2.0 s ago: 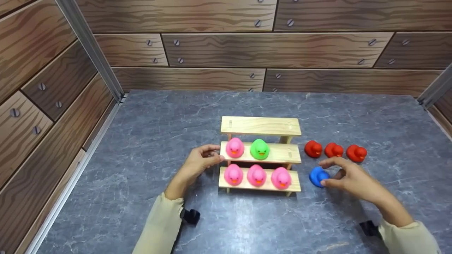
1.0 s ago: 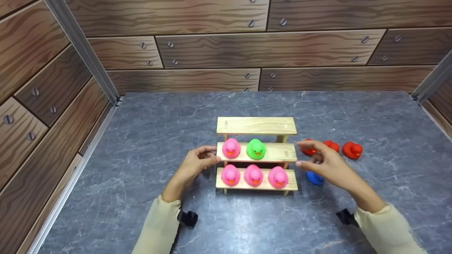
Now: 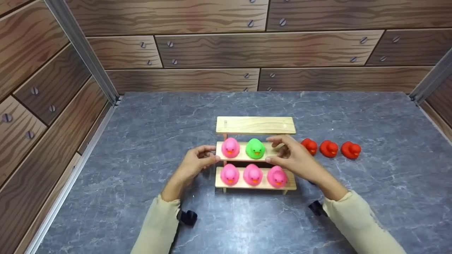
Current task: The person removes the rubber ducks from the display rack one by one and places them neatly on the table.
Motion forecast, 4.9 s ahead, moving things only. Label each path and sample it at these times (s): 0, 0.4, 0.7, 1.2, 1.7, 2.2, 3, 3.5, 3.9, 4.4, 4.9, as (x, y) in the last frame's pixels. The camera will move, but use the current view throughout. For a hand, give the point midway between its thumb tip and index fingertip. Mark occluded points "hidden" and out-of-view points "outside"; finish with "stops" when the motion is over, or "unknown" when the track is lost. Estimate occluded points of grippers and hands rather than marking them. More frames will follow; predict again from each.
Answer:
green rubber duck: (255, 149) (255, 149) (255, 148) (257, 148) (272, 151) (298, 151) (333, 158) (341, 166) (343, 171) (342, 175) (341, 175)
right hand: (272, 153) (264, 153) (262, 153) (264, 153) (280, 156) (306, 156) (340, 162) (348, 168) (350, 174) (347, 179) (347, 180)

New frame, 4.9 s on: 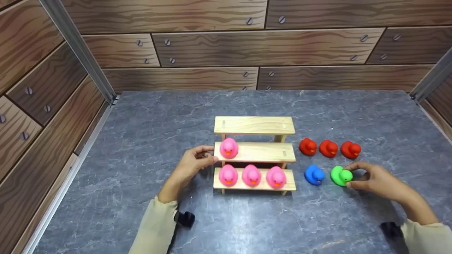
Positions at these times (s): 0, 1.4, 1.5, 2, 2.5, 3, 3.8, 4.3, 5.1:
right hand: (346, 180) (344, 169) (341, 166) (321, 158) (292, 155) (265, 151) (238, 149) (235, 150) (234, 152)

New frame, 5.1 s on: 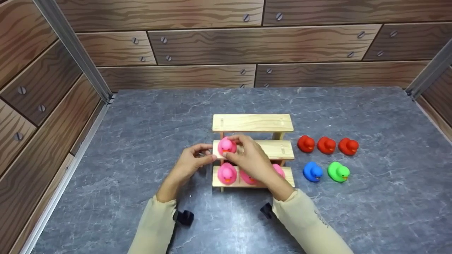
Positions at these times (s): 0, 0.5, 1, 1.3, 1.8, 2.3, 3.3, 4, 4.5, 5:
pink rubber duck: (227, 147) (230, 146) (251, 142) (273, 141) (318, 144) (352, 147) (378, 153) (378, 157) (369, 165) (365, 172)
right hand: (232, 150) (235, 149) (257, 147) (280, 146) (323, 148) (357, 152) (383, 158) (384, 162) (374, 167) (370, 173)

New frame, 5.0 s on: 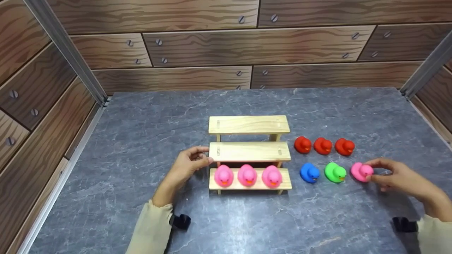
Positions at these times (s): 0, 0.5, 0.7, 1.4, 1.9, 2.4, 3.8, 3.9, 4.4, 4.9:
right hand: (366, 174) (366, 176) (366, 177) (366, 162) (354, 161) (337, 166) (289, 176) (286, 177) (280, 179) (278, 181)

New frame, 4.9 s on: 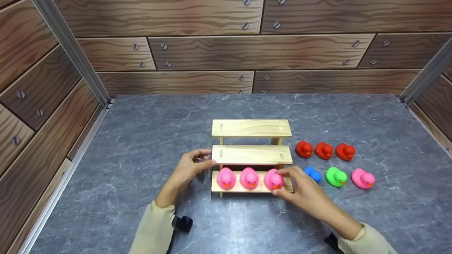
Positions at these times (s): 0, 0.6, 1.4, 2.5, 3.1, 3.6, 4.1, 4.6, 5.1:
pink rubber duck: (274, 180) (276, 179) (299, 186) (323, 196) (325, 206) stops
right hand: (280, 184) (282, 185) (305, 191) (329, 200) (331, 210) (328, 212) (328, 213) (333, 203) (315, 201)

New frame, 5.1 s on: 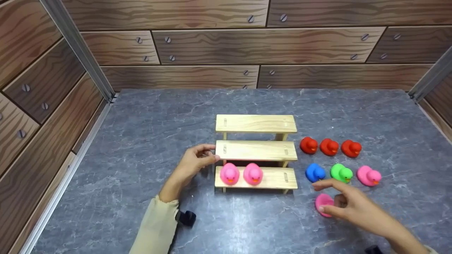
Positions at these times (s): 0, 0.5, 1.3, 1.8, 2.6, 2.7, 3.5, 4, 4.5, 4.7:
pink rubber duck: (253, 174) (253, 174) (253, 174) (253, 174) (253, 174) (254, 174) (273, 172) (303, 171) (332, 175) (339, 177)
right hand: (319, 198) (289, 193) (268, 180) (261, 178) (260, 178) (262, 178) (281, 177) (310, 176) (339, 180) (346, 181)

